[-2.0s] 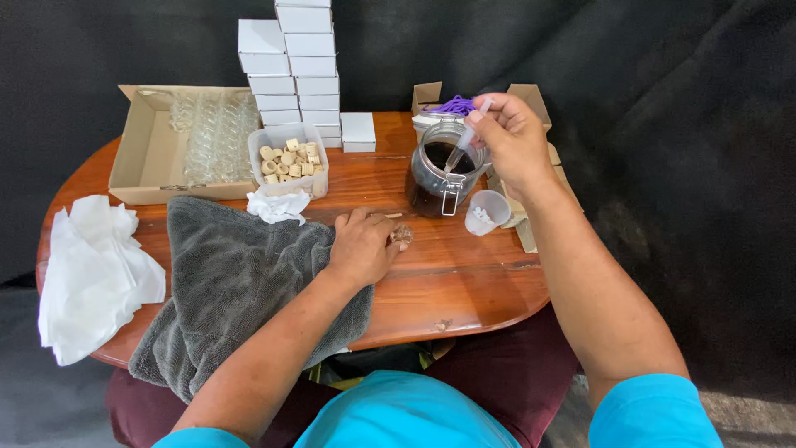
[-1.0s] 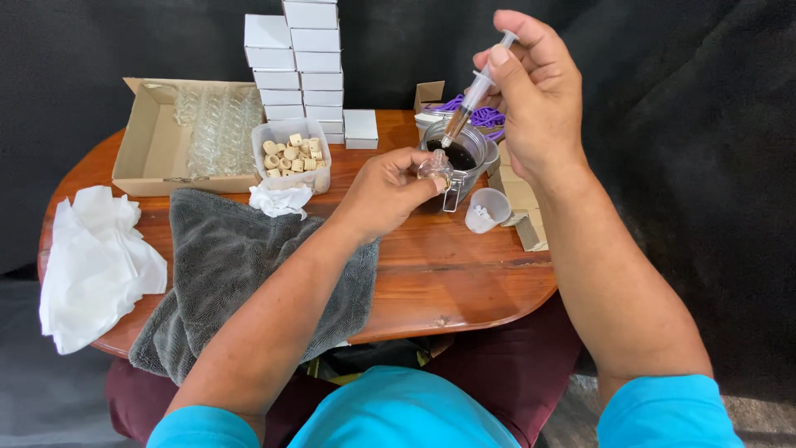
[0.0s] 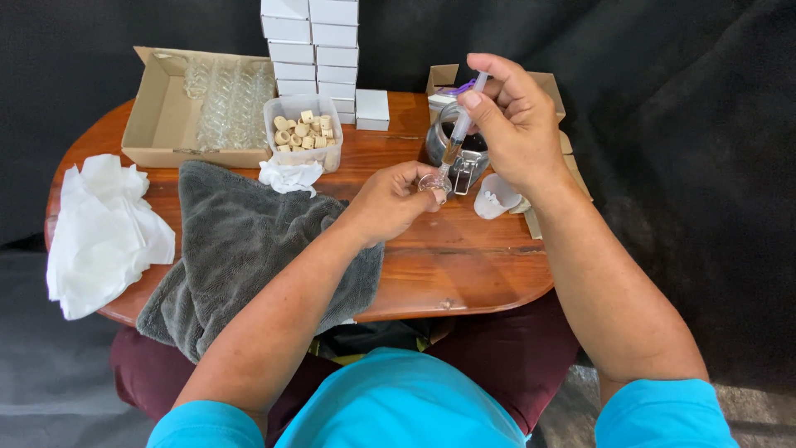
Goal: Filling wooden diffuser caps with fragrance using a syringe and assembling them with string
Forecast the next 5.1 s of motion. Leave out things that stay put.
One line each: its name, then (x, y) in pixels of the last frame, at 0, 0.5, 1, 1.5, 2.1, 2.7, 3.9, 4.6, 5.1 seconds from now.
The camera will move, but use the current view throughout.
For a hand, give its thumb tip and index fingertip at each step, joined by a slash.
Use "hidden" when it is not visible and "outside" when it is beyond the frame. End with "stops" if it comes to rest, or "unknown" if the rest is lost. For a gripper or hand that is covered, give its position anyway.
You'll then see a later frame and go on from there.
clear plastic syringe: (458, 134) (444, 164) (437, 171) stops
small glass diffuser bottle: (434, 187) (426, 210) (421, 221) stops
left hand: (441, 195)/(445, 187) (432, 217)/(439, 197) (419, 212)/(430, 203) (416, 211)/(426, 205) (418, 210)/(431, 202) (419, 208)/(429, 199) stops
right hand: (464, 96)/(468, 61) (444, 149)/(454, 97) (437, 155)/(444, 106) (435, 156)/(440, 110) (437, 155)/(443, 109) (438, 151)/(442, 105) stops

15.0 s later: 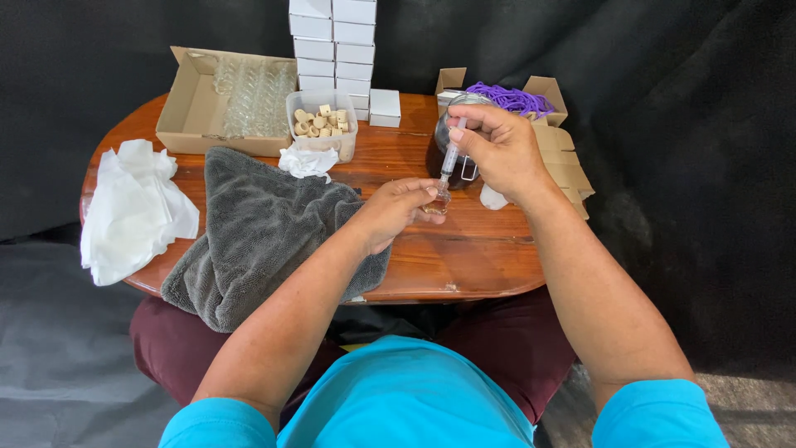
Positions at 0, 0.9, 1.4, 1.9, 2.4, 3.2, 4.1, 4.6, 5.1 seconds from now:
clear plastic syringe: (451, 157) (448, 161) (447, 165) (448, 161) (459, 154) (491, 115) (477, 121) (469, 126) (470, 126)
left hand: (437, 192)/(444, 181) (434, 194)/(443, 184) (439, 208)/(440, 192) (432, 201)/(442, 190) (441, 205)/(444, 192) (436, 211)/(433, 197) (402, 217)/(385, 212) (467, 120)/(462, 116) (482, 119)/(478, 125)
right hand: (452, 131)/(452, 109) (452, 137)/(449, 113) (450, 142)/(448, 122) (451, 139)/(451, 119) (465, 132)/(464, 112) (500, 94)/(508, 77) (483, 105)/(483, 87) stops

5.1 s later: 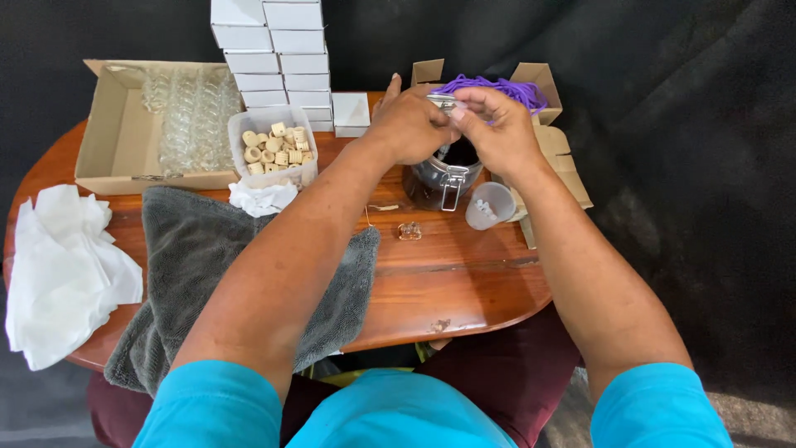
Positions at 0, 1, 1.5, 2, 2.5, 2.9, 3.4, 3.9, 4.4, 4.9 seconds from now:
clear plastic syringe: (448, 139) (447, 124) stops
right hand: (455, 113)/(456, 95) (454, 118)/(449, 106) (456, 118)/(450, 108) (455, 117)/(451, 107) (455, 117)/(450, 109) (456, 116)/(450, 108) (456, 117)/(449, 106) (452, 119)/(456, 112) (450, 114)/(451, 115) (450, 115)/(450, 117)

